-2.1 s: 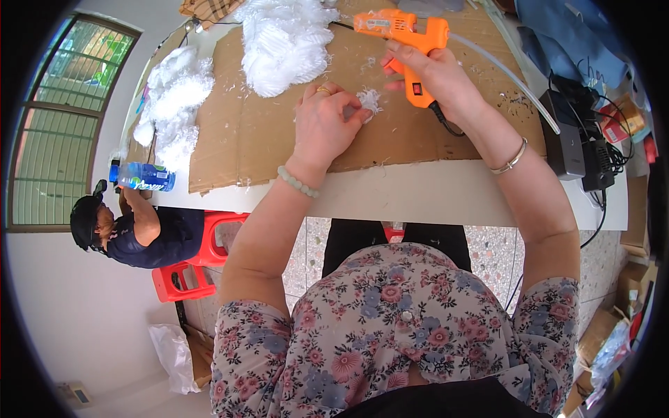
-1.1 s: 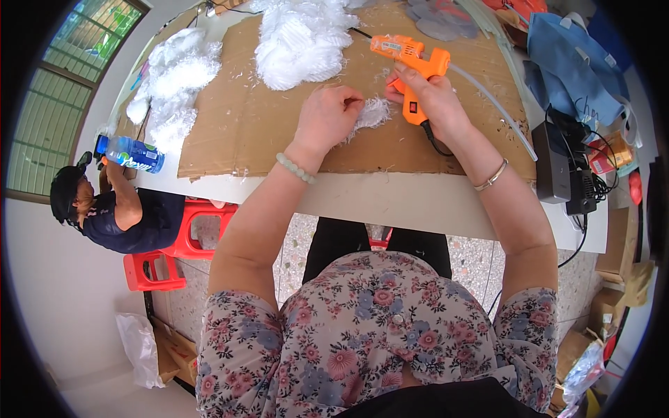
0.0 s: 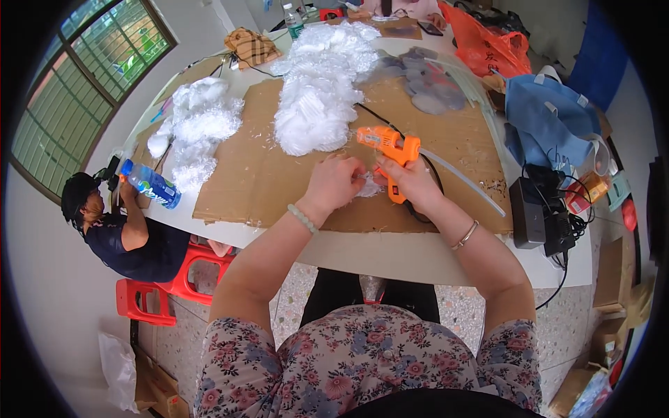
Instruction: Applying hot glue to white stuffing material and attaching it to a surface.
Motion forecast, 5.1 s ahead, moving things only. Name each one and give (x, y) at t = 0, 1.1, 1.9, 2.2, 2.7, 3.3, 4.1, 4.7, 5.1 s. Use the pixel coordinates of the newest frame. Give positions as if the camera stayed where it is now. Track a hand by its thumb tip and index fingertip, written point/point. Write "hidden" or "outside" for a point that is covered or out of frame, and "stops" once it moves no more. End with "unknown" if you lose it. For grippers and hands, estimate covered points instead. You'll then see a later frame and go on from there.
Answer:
orange hot glue gun: (395, 149) (417, 142) (417, 146) (429, 136) (427, 141) (421, 148) (405, 180) (414, 182) (414, 182)
white fluffy fabric piece: (367, 186) (354, 201) (371, 189) (396, 177) (403, 186) (394, 191) (355, 155) (387, 175) (383, 183)
left hand: (359, 181)/(359, 174) (361, 181)/(359, 171) (381, 172)/(381, 165) (400, 152)/(402, 147) (409, 161)/(409, 157) (397, 157)/(400, 160) (336, 119)/(339, 116) (383, 138)/(385, 135) (381, 143)/(384, 143)
right hand: (380, 158)/(377, 156) (404, 148)/(402, 151) (404, 159)/(402, 151) (415, 151)/(415, 140) (414, 161)/(416, 151) (408, 165)/(410, 153) (424, 194)/(409, 165) (393, 138)/(396, 144) (392, 146)/(396, 148)

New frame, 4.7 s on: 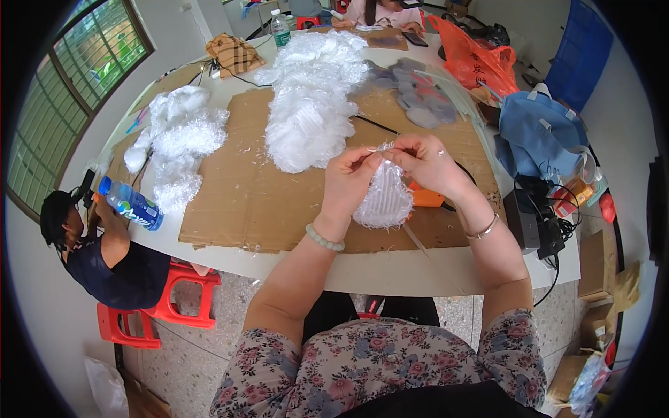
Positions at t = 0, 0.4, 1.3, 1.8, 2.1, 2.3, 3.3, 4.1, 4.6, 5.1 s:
white fluffy fabric piece: (384, 193) (380, 200) (381, 183) (382, 166) (388, 165) (379, 156) (373, 151) (380, 148) (371, 149) (375, 153)
left hand: (380, 156)/(381, 153) (376, 161)/(378, 160) (372, 157)/(375, 149) (369, 155)/(371, 152) (372, 157)/(372, 152) (365, 152)/(365, 147) (355, 145)/(355, 141) (366, 149)/(366, 144) (354, 144)/(353, 140) (359, 147)/(358, 143)
right hand: (390, 156)/(392, 161) (389, 165)/(392, 166) (398, 150)/(396, 151) (404, 138)/(395, 141) (391, 152)/(387, 151) (394, 150)/(390, 147) (399, 153)/(389, 152) (393, 162)/(397, 153) (393, 152)/(390, 151) (394, 149)/(394, 159)

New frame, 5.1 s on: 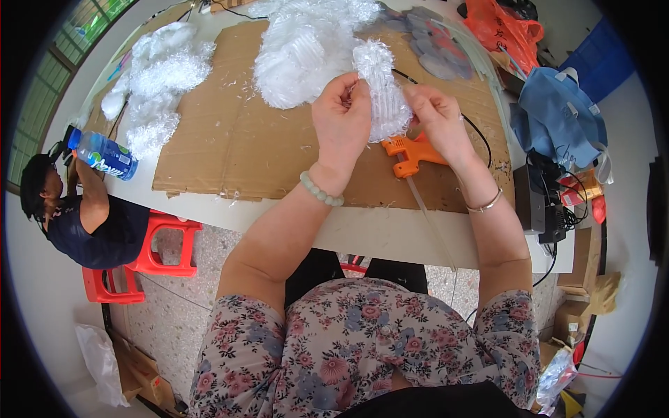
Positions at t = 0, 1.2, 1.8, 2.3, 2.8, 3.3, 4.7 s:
white fluffy fabric piece: (383, 94) (382, 81) (406, 55) (208, 80) (158, 123) (148, 130) (148, 130)
left hand: (363, 84)/(362, 80) (372, 87)/(367, 88) (376, 90)/(376, 80) (168, 87)/(167, 78) (133, 120)/(131, 130) (179, 79)/(186, 83) (346, 142)/(364, 132)
right hand: (405, 93)/(402, 105) (389, 115)/(385, 108) (403, 89)/(398, 89) (400, 98)/(384, 91) (399, 105)/(384, 104) (400, 113)/(392, 111) (384, 139)/(389, 131)

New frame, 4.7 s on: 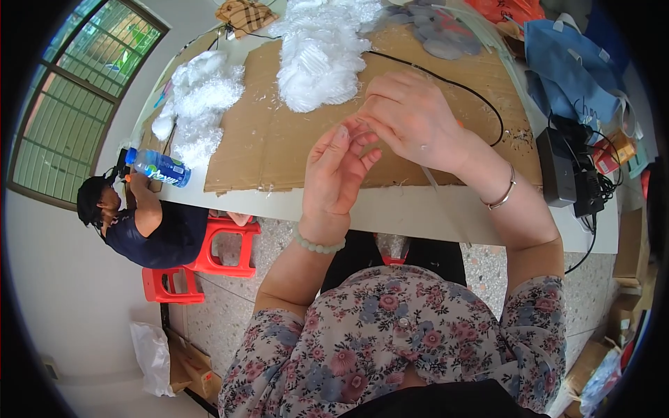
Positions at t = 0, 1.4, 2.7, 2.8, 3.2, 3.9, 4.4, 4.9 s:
left hand: (341, 129)/(358, 119) (385, 128)/(373, 93) (333, 126)/(336, 116) (342, 127)/(344, 115) (346, 130)/(348, 123) (347, 144)/(362, 130) (348, 148)/(366, 131) (309, 151)/(325, 141)
right hand: (373, 121)/(374, 113) (433, 82)/(351, 68) (414, 73)/(342, 72) (419, 68)/(344, 69) (402, 74)/(344, 72) (362, 149)/(348, 137) (364, 131)/(361, 127) (610, 253)/(601, 252)

